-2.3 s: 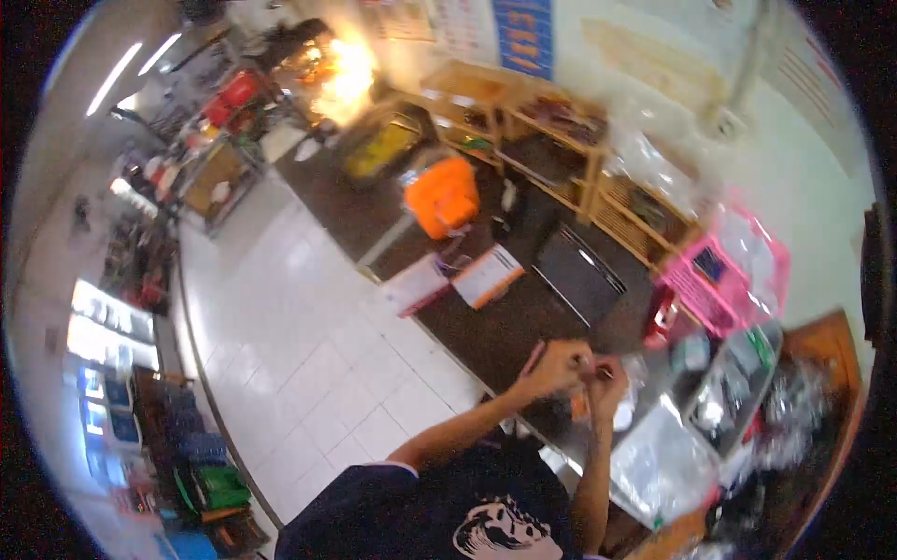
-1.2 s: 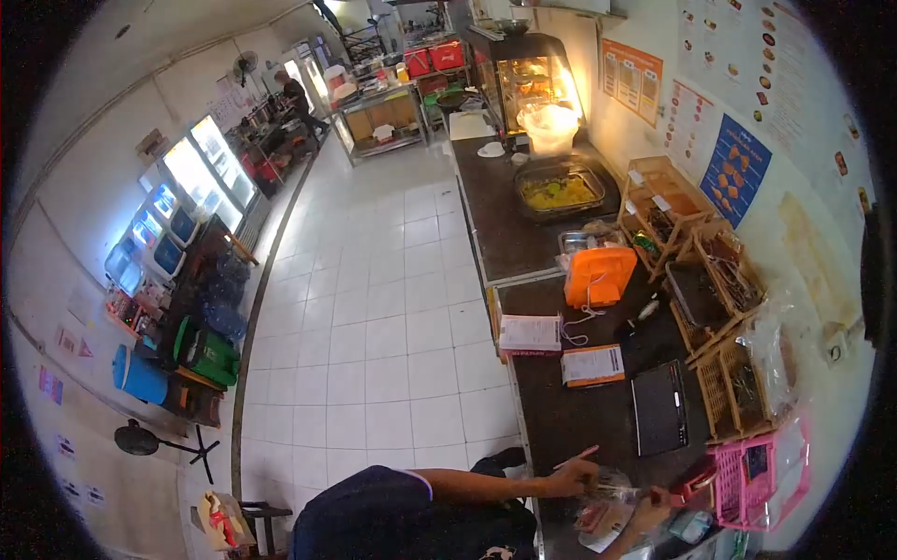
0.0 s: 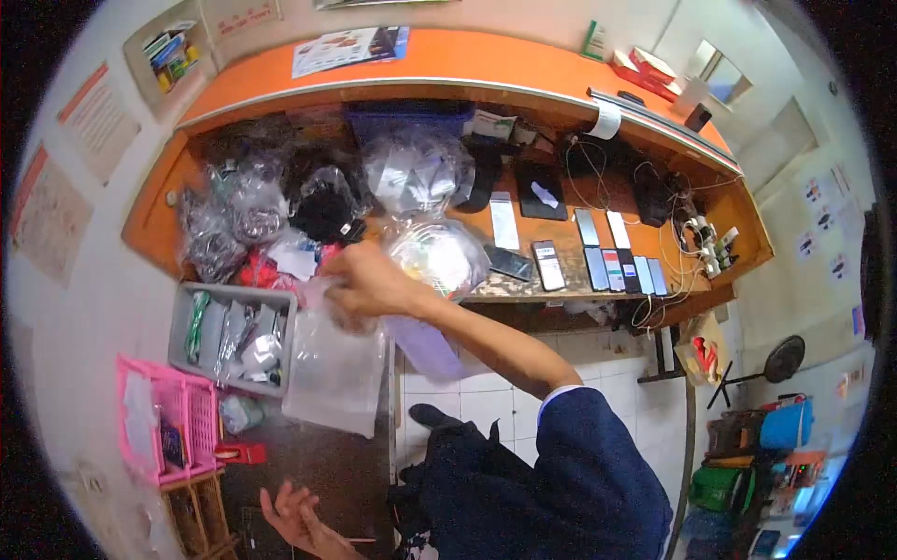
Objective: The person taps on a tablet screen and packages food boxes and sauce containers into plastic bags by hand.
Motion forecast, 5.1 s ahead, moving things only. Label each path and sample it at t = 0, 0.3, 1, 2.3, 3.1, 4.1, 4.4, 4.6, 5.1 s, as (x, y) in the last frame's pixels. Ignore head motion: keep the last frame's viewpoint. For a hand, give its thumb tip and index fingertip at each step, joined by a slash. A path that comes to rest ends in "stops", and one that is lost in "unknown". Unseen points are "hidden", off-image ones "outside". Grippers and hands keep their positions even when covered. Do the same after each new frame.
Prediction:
bagged orange food box with receipt: (418, 337) (398, 256) (434, 255) stops
orange food box with receipt: hidden hidden hidden outside (326, 484) stops
clear plastic carrier bag: hidden hidden hidden hidden (319, 336) (328, 334) (339, 340) (342, 345) (335, 345)
left hand: (299, 499)/(260, 488) (298, 516)/(276, 511) (325, 510)/(310, 509) outside (335, 467)/(326, 464) (325, 341)/(322, 342) (342, 350)/(339, 355) (344, 358)/(338, 366) (340, 350)/(336, 355)
right hand: (337, 294)/(340, 281) (392, 210)/(400, 202) (442, 212)/(447, 205) outside (321, 331)/(319, 332) (329, 327)/(321, 330) (351, 344)/(347, 344) (346, 347)/(345, 341) (343, 341)/(341, 341)

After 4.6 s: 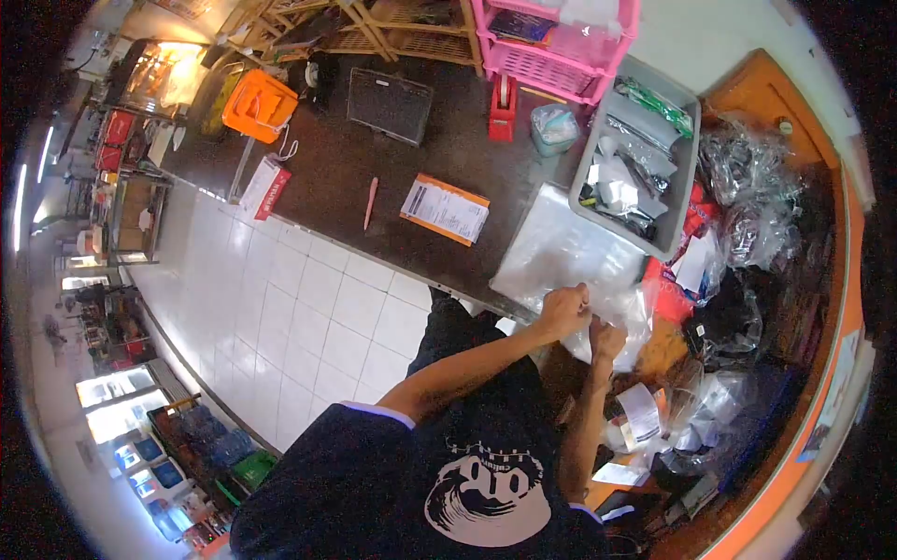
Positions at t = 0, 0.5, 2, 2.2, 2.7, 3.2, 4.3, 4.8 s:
clear plastic carrier bag: (603, 311) (606, 302) (597, 276) (568, 286) (547, 285) (568, 275) (498, 316) (506, 319)
clear plastic carrier bag: hidden hidden (640, 474) (679, 447) (706, 325) (684, 294) (599, 266) (599, 266)
left hand: (590, 310)/(584, 299) (601, 311)/(596, 302) (618, 295)/(620, 273) (589, 302)/(597, 282) (558, 290)/(565, 287) (547, 303)/(546, 289) (544, 323)/(541, 321) (455, 297)/(447, 285)
right hand: (598, 311)/(604, 311) (606, 309)/(606, 305) (678, 522)/(689, 514) (738, 497)/(749, 489) (778, 381)/(781, 364) (772, 394)/(774, 369) (541, 329)/(538, 324) (587, 332)/(578, 330)

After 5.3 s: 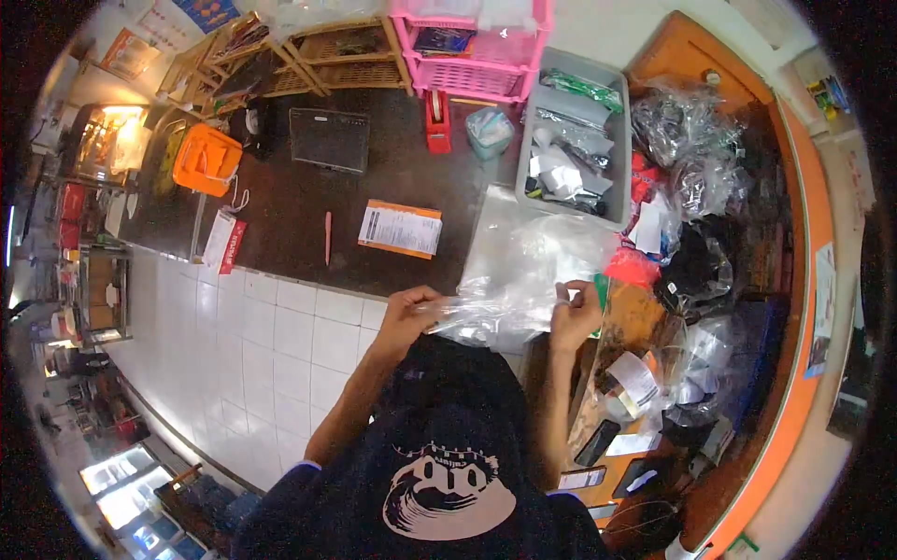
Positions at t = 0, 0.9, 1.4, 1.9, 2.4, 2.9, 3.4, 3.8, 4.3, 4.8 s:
orange food box with receipt: (399, 228) (399, 228) (399, 228) (399, 228) (399, 228) (399, 227) (512, 307) (332, 299) (387, 263) (388, 263)
clear plastic carrier bag: (493, 311) (456, 328) (465, 296) (403, 306) (325, 303) (298, 298) (342, 236) (391, 244) (353, 273) (365, 261)
left hand: (448, 313)/(444, 314) (463, 301)/(465, 286) (397, 265)/(407, 268) (332, 308)/(325, 301) (255, 312)/(263, 312) (255, 319)/(250, 307) (329, 223)/(339, 221) (316, 264)/(331, 259) (318, 301)/(306, 280) (294, 280)/(291, 272)
right hand: (560, 294)/(569, 287) (458, 312)/(465, 301) (553, 294)/(562, 294) (479, 288)/(477, 266) (380, 295)/(381, 265) (390, 240)/(379, 193) (501, 338)/(518, 254) (352, 301)/(311, 267) (361, 290)/(365, 240) (426, 282)/(441, 262)

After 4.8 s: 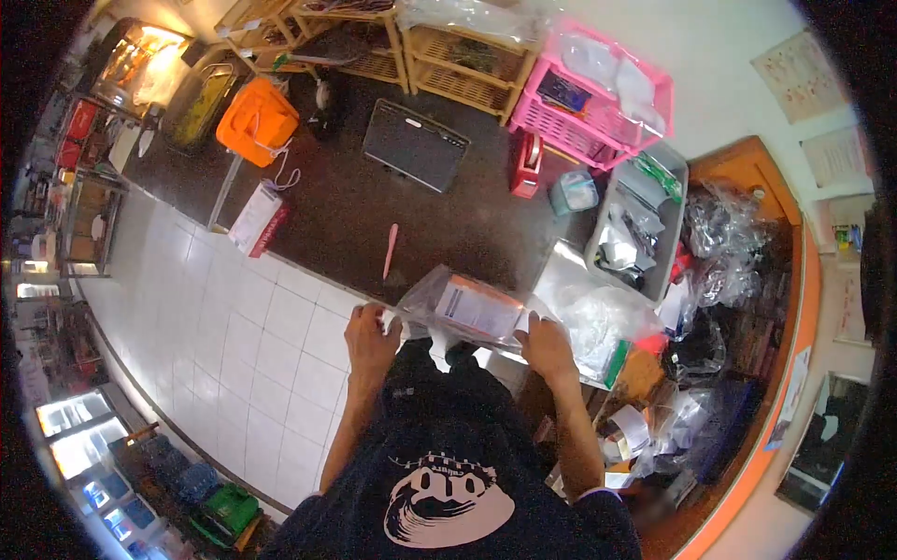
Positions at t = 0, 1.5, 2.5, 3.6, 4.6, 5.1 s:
orange food box with receipt: (478, 308) (519, 301) (493, 301) (479, 296) (472, 296) (488, 300)
clear plastic carrier bag: (469, 308) (517, 301) (495, 304) (478, 305) (468, 305) (478, 310)
small clear sauce packet: hidden (638, 237) (674, 247) hidden hidden hidden
left hand: (391, 313)/(387, 304) (443, 301)/(447, 297) (425, 301)/(431, 296) (436, 324)/(438, 307) (419, 303)/(421, 288) (431, 309)/(432, 295)
right hand: (518, 337)/(532, 320) (637, 239)/(640, 237) (680, 242)/(684, 231) (502, 327)/(507, 330) (508, 371)/(506, 348) (460, 331)/(462, 314)

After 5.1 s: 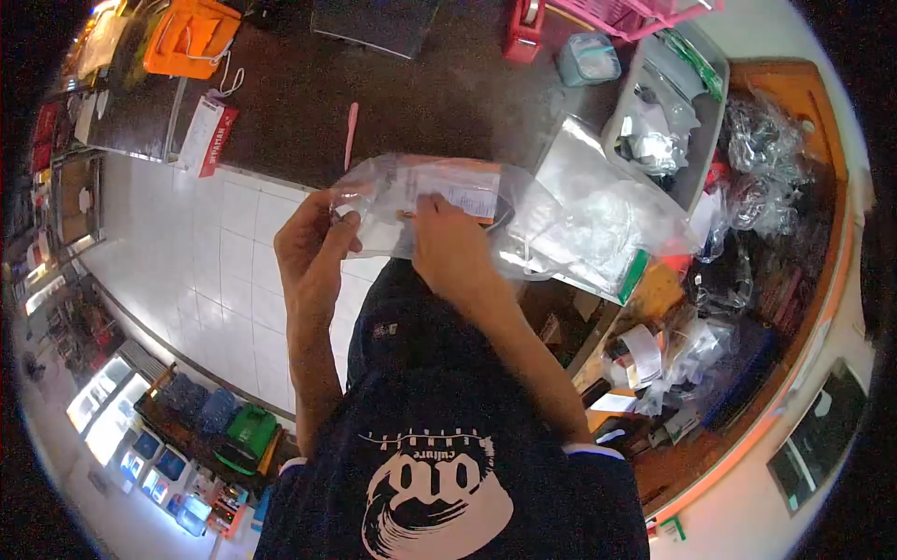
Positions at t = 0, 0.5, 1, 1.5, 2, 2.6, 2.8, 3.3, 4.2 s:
orange food box with receipt: (454, 193) (451, 190) (434, 199) (448, 190) (445, 179) (455, 250) (440, 236) (436, 300) (439, 250)
clear plastic carrier bag: (442, 207) (440, 199) (412, 208) (429, 204) (440, 175) (435, 254) (415, 248) (419, 315) (405, 208)
left hand: (356, 215)/(359, 193) (372, 228)/(376, 203) (354, 204)/(357, 187) (371, 221)/(341, 167) (440, 198)/(428, 154) (445, 257)/(450, 224) (422, 232)/(424, 208) (321, 335)/(355, 340) (342, 137)/(364, 168)
right hand: (423, 237)/(427, 212) (364, 202)/(366, 188) (592, 279)/(587, 238) (489, 222)/(518, 176) (452, 205)/(468, 168) (520, 197)/(482, 199) (469, 211)/(430, 211) (478, 244)/(427, 219) (470, 303)/(518, 166)

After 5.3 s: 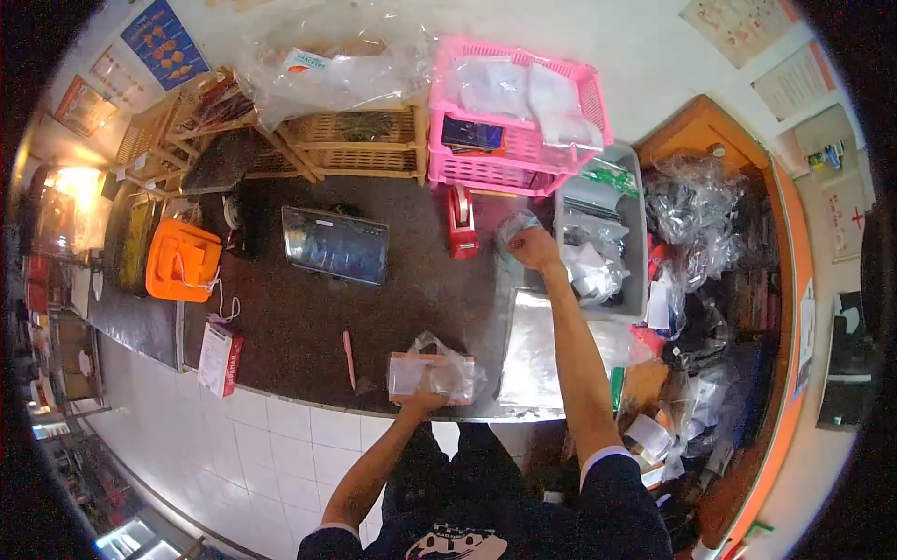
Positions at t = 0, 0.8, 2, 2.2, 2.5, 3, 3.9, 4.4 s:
thin bag tie: (514, 245) (471, 376) (439, 383) (443, 387) (451, 378) (438, 391) (450, 380) (449, 381)
left hand: (465, 384)/(456, 368) (456, 374)/(451, 364) (429, 398)/(432, 386) (431, 393)/(436, 381) (432, 395)/(438, 379) stops
right hand: (508, 247)/(513, 245) (478, 376)/(479, 373) (432, 393)/(443, 384) (446, 390)/(451, 383) (463, 378)/(465, 378) (438, 396)/(440, 392) (456, 379)/(456, 377) (456, 380)/(455, 378)

